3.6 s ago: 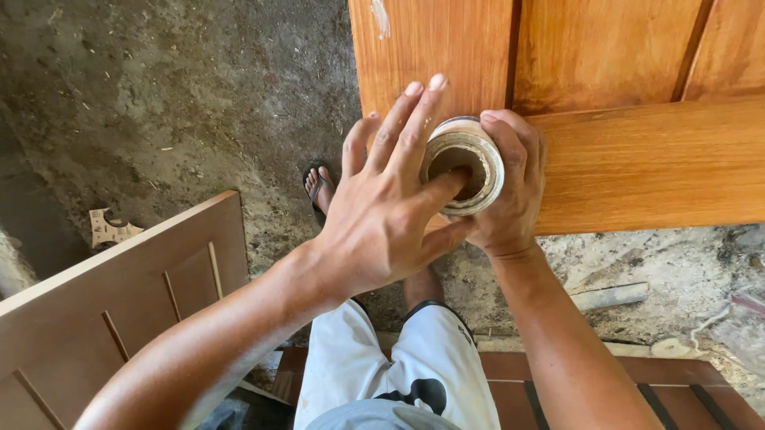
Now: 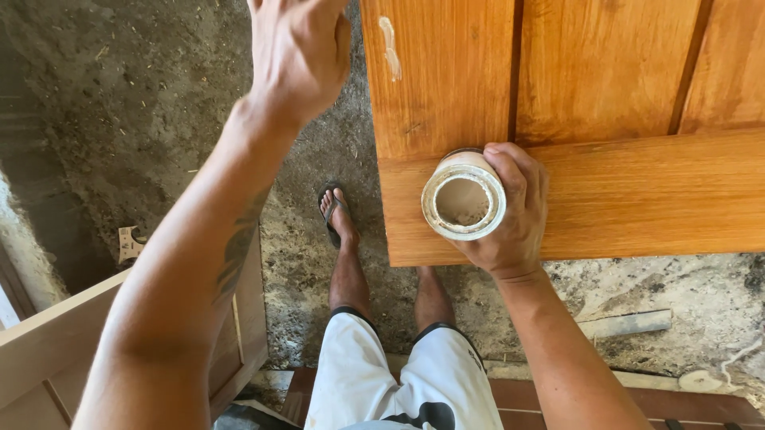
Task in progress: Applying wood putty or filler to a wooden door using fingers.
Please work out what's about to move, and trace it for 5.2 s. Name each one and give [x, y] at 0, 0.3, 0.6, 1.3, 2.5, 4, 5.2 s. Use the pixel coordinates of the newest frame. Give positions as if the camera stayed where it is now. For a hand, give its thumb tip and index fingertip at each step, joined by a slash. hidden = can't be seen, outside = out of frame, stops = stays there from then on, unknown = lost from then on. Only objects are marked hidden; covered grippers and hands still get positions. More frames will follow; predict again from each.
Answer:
small open can of wood putty: [464, 193] [460, 197] [452, 208] [393, 228] [305, 305] [348, 338] [396, 331]
right hand: [426, 206]/[489, 150] [427, 206]/[487, 152] [426, 208]/[478, 163] [402, 229]/[447, 175] [370, 271]/[368, 216] [421, 302]/[436, 245] unknown

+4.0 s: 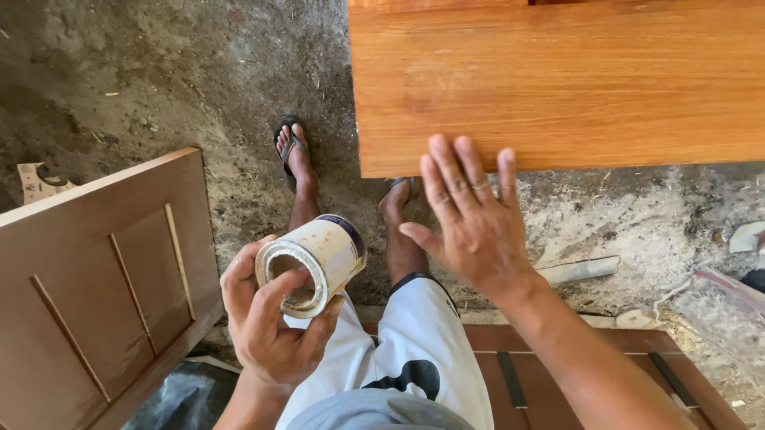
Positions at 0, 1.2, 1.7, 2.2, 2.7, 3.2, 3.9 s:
small open can of wood putty: [312, 264] [379, 251] [477, 261] [662, 273] outside outside [584, 86]
left hand: [336, 297]/[299, 272] [398, 288]/[363, 257] [478, 299]/[468, 268] [634, 324]/[658, 280] outside outside [605, 137]/[598, 107]

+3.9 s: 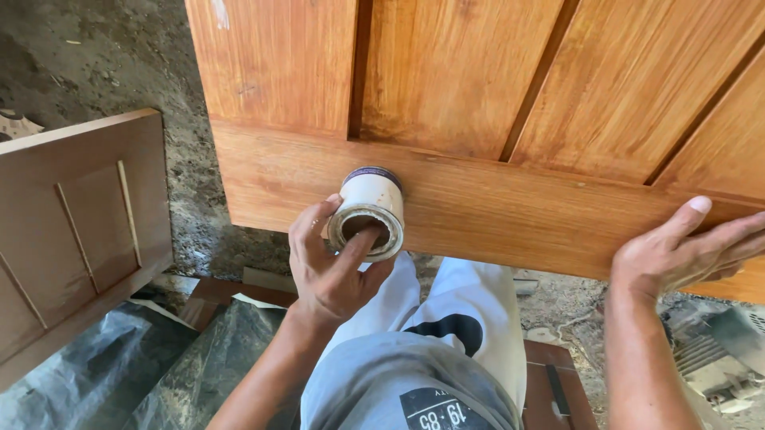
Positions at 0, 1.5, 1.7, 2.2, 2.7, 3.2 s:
small open can of wood putty: [368, 214] [378, 213] [379, 215] [386, 213] stops
left hand: [391, 246]/[376, 230] [400, 254]/[379, 222] [402, 256]/[381, 219] [405, 267]/[378, 220] [371, 255]/[375, 223] [435, 148]/[470, 157]
right hand: [700, 204]/outside [687, 215]/[757, 215] [681, 211]/outside [687, 207]/[683, 198] [675, 216]/[659, 190] [687, 211]/[674, 186]

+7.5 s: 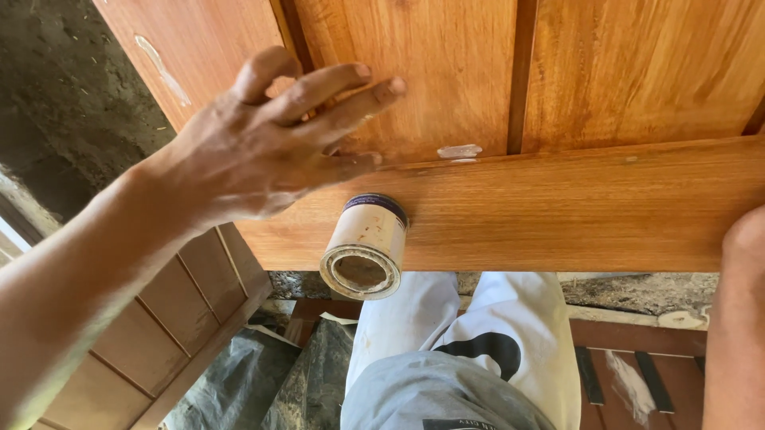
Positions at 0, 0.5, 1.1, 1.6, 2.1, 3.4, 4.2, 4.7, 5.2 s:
left hand: [322, 156]/[379, 163] [311, 180]/[359, 177] [394, 287]/[368, 270] [396, 282]/[371, 275] [403, 302]/[369, 281] [531, 120]/[549, 69] [513, 158]/[551, 113] [439, 295]/[394, 277] [414, 268]/[380, 274]

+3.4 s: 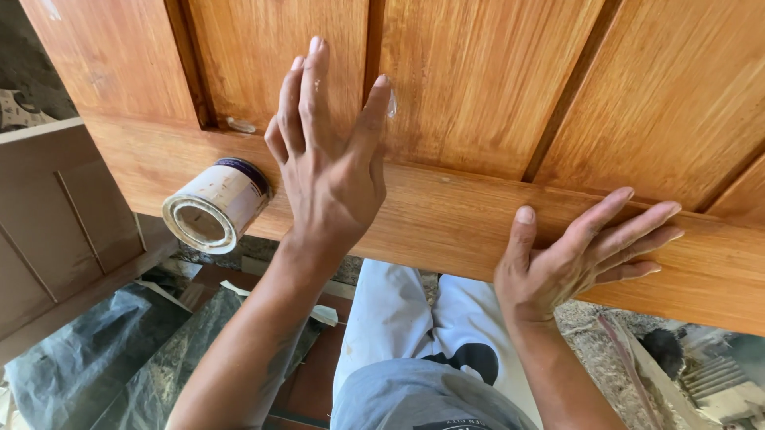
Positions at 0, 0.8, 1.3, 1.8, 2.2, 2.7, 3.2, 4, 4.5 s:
left hand: [369, 131]/[383, 93] [354, 159]/[386, 130] [248, 253]/[210, 230] [263, 236]/[230, 235] [263, 229]/[244, 238] [258, 236]/[229, 232] [176, 278]/[175, 244] [338, 145]/[368, 163] [351, 140]/[375, 132]
right hand: [530, 216]/[631, 191] [523, 224]/[621, 193] [521, 223]/[622, 193] [520, 223]/[622, 196] [521, 223]/[621, 196] [517, 224]/[619, 197] [520, 220]/[620, 194] [534, 211]/[614, 185] [529, 214]/[608, 192]

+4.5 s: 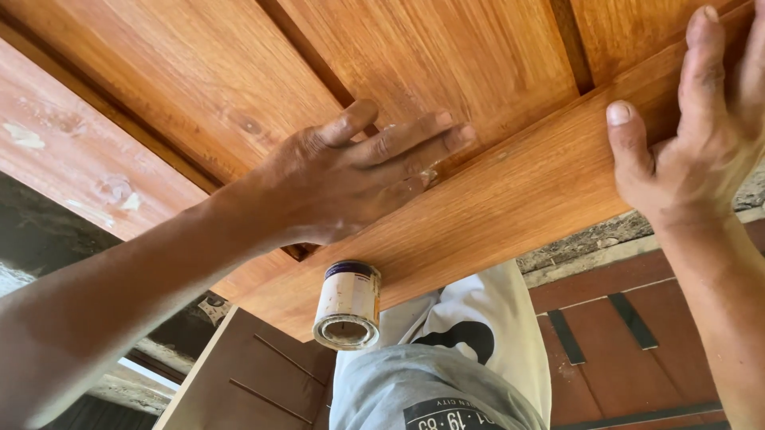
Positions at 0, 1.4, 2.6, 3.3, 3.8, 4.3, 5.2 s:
small open can of wood putty: [348, 305] [348, 305] [306, 326] [171, 326] [211, 304] [213, 298] [218, 298]
left hand: [402, 189]/[415, 167] [356, 353]/[326, 330] [338, 340]/[294, 341] [177, 320]/[135, 381] [210, 291]/[193, 346] [211, 288]/[190, 341] [233, 290]/[196, 335]
right hand: [625, 114]/[708, 16] [633, 95]/outside [624, 112]/[716, 15] [613, 104]/outside [275, 136]/[199, 44] unknown

